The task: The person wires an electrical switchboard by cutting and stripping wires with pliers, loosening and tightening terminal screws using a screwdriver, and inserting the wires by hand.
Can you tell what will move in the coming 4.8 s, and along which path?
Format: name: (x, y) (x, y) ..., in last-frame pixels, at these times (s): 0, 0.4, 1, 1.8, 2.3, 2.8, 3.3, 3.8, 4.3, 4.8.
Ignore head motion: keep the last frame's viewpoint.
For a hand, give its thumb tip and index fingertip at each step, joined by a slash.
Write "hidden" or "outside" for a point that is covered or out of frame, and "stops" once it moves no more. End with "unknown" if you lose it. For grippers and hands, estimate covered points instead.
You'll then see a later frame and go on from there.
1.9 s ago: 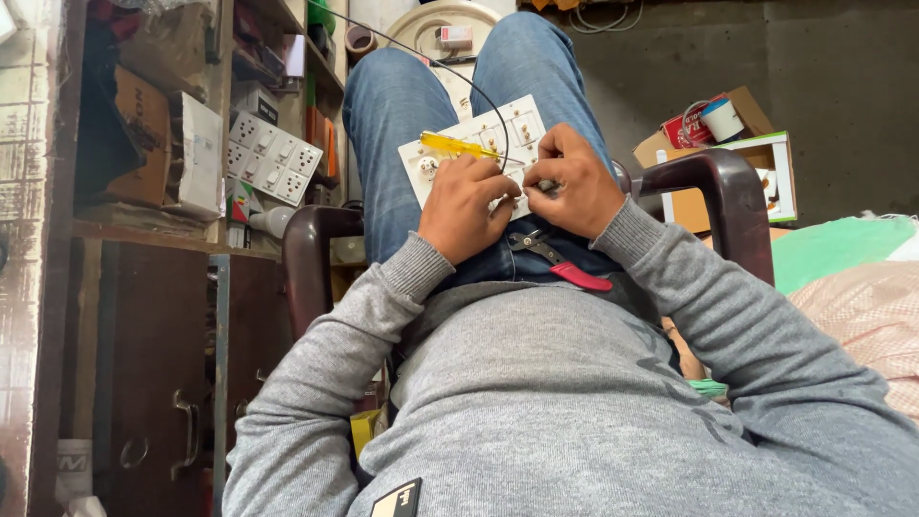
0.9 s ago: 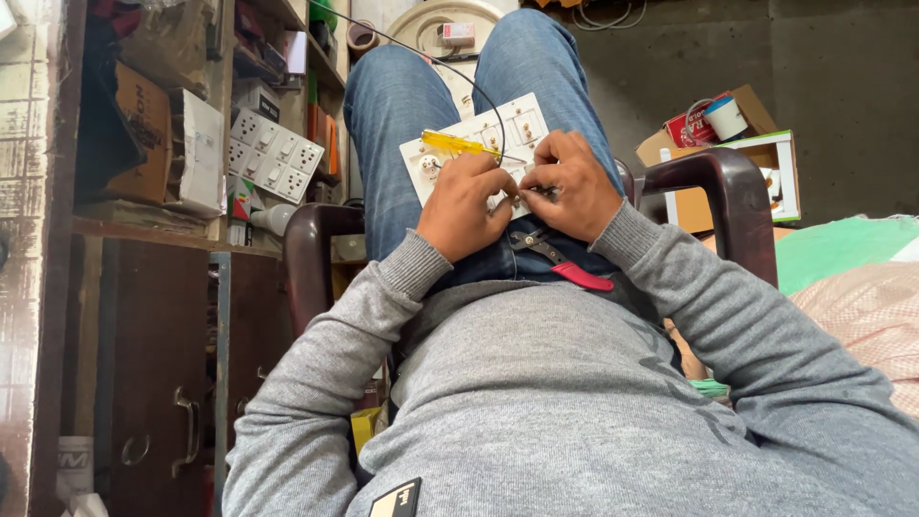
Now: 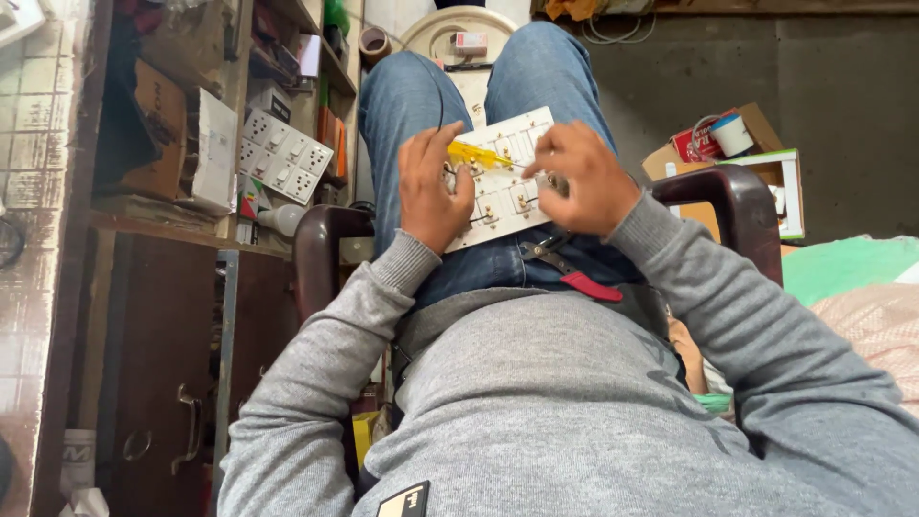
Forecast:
white switchboard panel: (495, 180) (487, 181) (485, 162) (486, 165) (485, 165) (487, 170) (487, 171) (478, 170) stops
yellow screwdriver: (480, 155) (467, 102) (541, 161) (538, 184) hidden hidden hidden (524, 189) (525, 188) hidden
long black wire: (438, 93) (455, 82) (484, 64) (470, 65) (471, 63) (394, 48) (385, 63) (444, 64) (450, 68) (443, 70)
left hand: (459, 169)/(458, 127) (476, 181)/(468, 152) (520, 200)/(520, 187) (520, 198)/(519, 190) (514, 200)/(514, 192) (464, 167)/(458, 138) (430, 157)/(420, 129) (508, 202)/(507, 190) stops
right hand: (539, 190)/(530, 175) (479, 124)/(475, 93) (544, 171)/(556, 124) (533, 195)/(554, 175) (544, 198)/(539, 189) (548, 202)/(539, 196) (550, 192)/(538, 193) (536, 197)/(555, 184) (534, 196)/(552, 183) (546, 200)/(540, 187)

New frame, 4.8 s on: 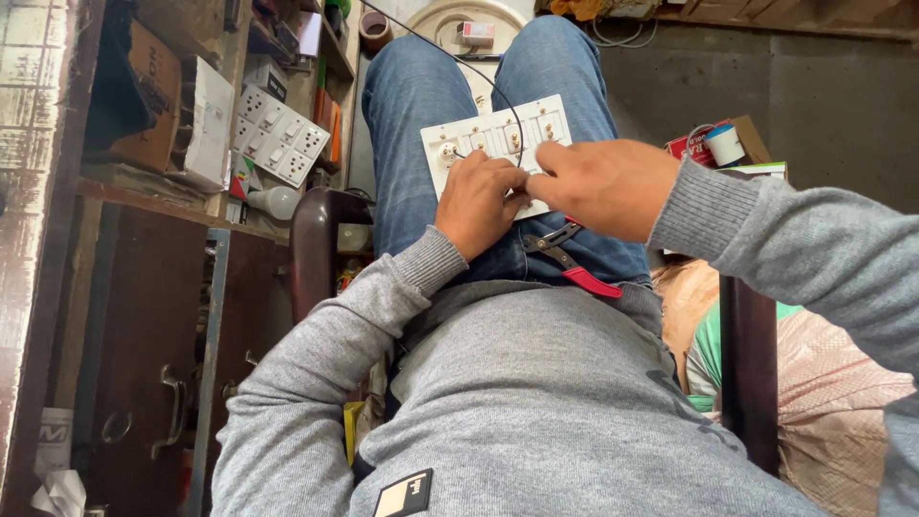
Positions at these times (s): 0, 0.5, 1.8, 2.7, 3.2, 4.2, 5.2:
red-handled wire stripper pliers: (566, 253) (566, 253) (588, 256) (544, 195) (540, 203) (583, 267) (583, 267)
long black wire: (467, 65) (461, 61) (307, 158) (359, 100) (365, 163) (372, 73) (626, 62)
left hand: (527, 200)/(527, 190) (522, 192)/(524, 176) (469, 169)/(469, 159) (493, 185)/(499, 173) (529, 200)/(495, 189) (500, 169)/(494, 159) (511, 155)/(495, 176)
right hand: (564, 200)/(558, 188) (553, 198)/(552, 188) (593, 284)/(585, 215) (549, 219)/(537, 158) (547, 225)/(542, 177) (537, 228)/(528, 205) (529, 182)/(540, 170)

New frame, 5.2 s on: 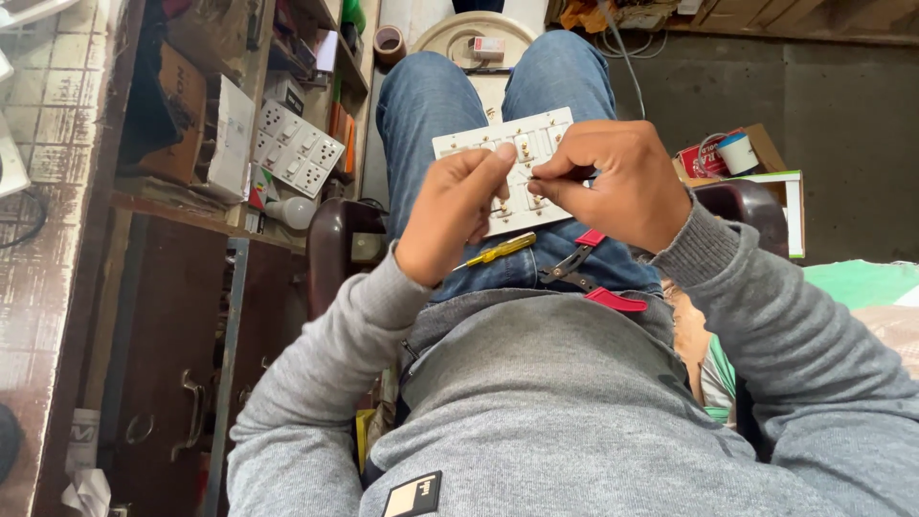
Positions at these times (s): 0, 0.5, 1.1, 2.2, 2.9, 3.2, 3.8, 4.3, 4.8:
long black wire: (629, 69) (633, 95) (572, 64) (616, 59) (614, 53) (611, 54) (611, 54) (604, 54) (558, 69)
left hand: (516, 161)/(500, 181) (511, 196)/(511, 181) (512, 177)/(522, 166) (499, 148)/(498, 139) (495, 136)/(500, 132) (499, 145)/(498, 139) (499, 149)/(505, 143) stops
right hand: (534, 187)/(545, 175) (533, 198)/(542, 185) (534, 176)/(538, 174) (537, 148)/(544, 144) (533, 143)/(538, 141) (536, 144)/(538, 144) (534, 145)/(536, 144) (527, 144)/(530, 138) (518, 235)/(519, 229)

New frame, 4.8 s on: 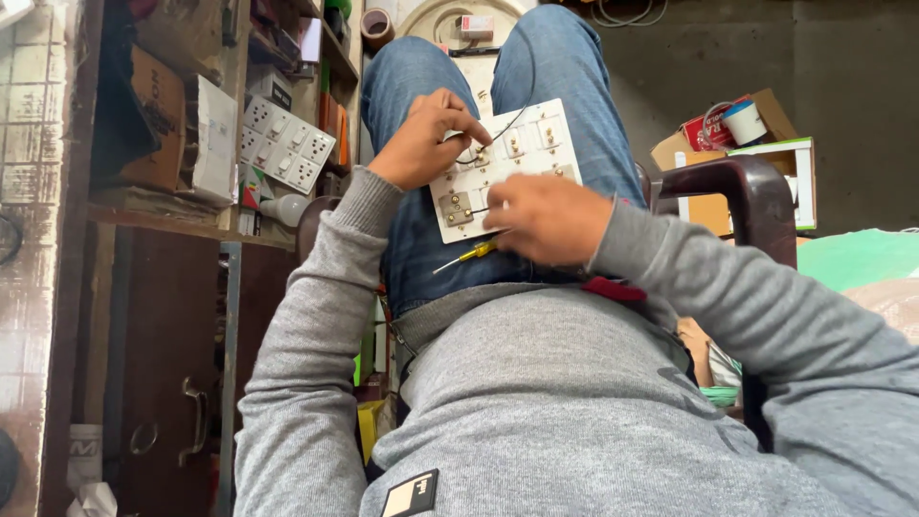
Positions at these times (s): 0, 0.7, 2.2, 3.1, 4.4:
white switchboard panel: (504, 169) (499, 179) (496, 181) (496, 179) (509, 188)
yellow screwdriver: (481, 250) (509, 131) (485, 130) hidden (490, 283)
long black wire: (531, 65) (527, 38) (514, 33) (513, 32) (526, 69)
left hand: (472, 146)/(485, 140) (476, 178)/(479, 148) (477, 179)/(477, 154) (475, 180)/(475, 154) (472, 169)/(483, 142)
right hand: (500, 233)/(500, 228) (523, 132)/(516, 116) (496, 124)/(488, 114) (491, 138)/(474, 131) (503, 296)/(496, 269)

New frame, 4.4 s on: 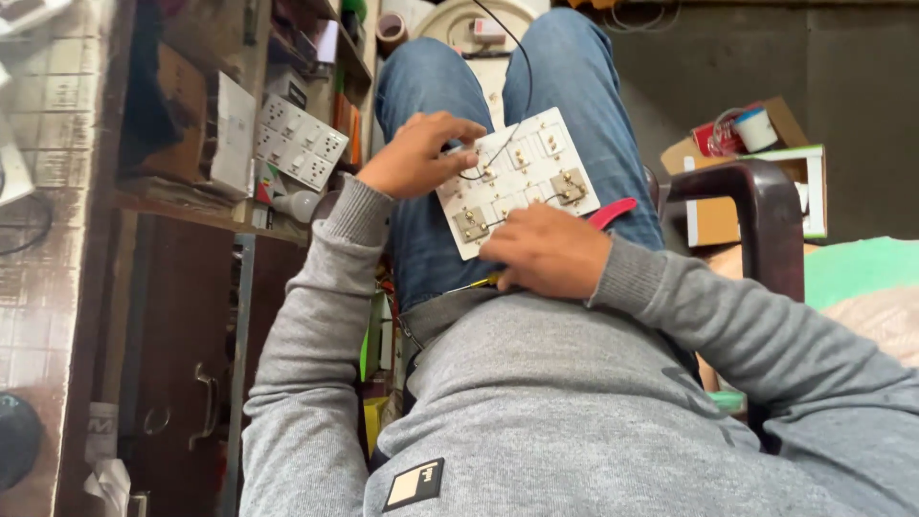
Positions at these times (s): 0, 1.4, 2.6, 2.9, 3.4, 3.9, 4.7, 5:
red-handled wire stripper pliers: (603, 223) (557, 166) (575, 132) (577, 140) (581, 152) (552, 139) (542, 141) (543, 143)
long black wire: (527, 63) (442, 34) (477, 102) (348, 125) (367, 142) (378, 118) (389, 129) (412, 68)
left hand: (473, 164)/(484, 136) (522, 112)/(521, 96) (475, 128)/(480, 126) (500, 145)/(499, 143) (493, 148)/(499, 141) (500, 152)/(507, 141) (535, 150)/(490, 154) (503, 128)/(471, 156)
right hand: (505, 291)/(497, 264) (564, 203)/(560, 146) (570, 178)/(536, 104) (567, 160)/(545, 140) (559, 189)/(542, 103) (549, 166)/(534, 112) (553, 160)/(540, 133) (551, 185)/(522, 145)

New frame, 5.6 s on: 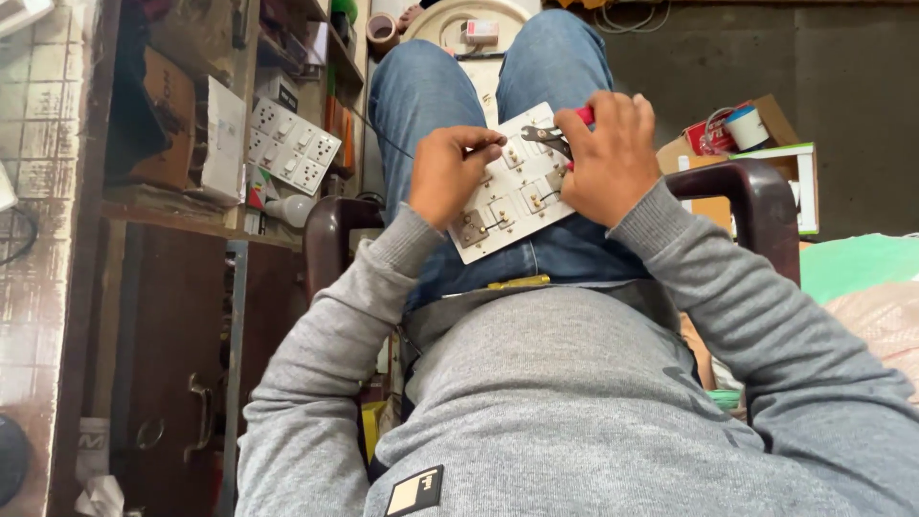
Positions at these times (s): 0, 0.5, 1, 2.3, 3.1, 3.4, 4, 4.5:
red-handled wire stripper pliers: (567, 142) (538, 140) (529, 135) (554, 267) (566, 271) stops
long black wire: (373, 129) (368, 126) (365, 140) (371, 102) (562, 114) (558, 81) (506, 57) (465, 57)
left hand: (497, 152)/(499, 141) (491, 149)/(491, 142) (486, 151)/(489, 146) (467, 103)/(471, 115) (510, 131)/(497, 119) (473, 150)/(473, 142) (463, 158)/(463, 149) (462, 153)/(463, 168)
right hand: (577, 163)/(563, 121) (550, 155)/(531, 121) (544, 149)/(522, 117) (550, 286)/(539, 238) (549, 113)/(550, 103) (503, 148)/(500, 138) (478, 161)/(482, 147) (485, 169)/(484, 164)

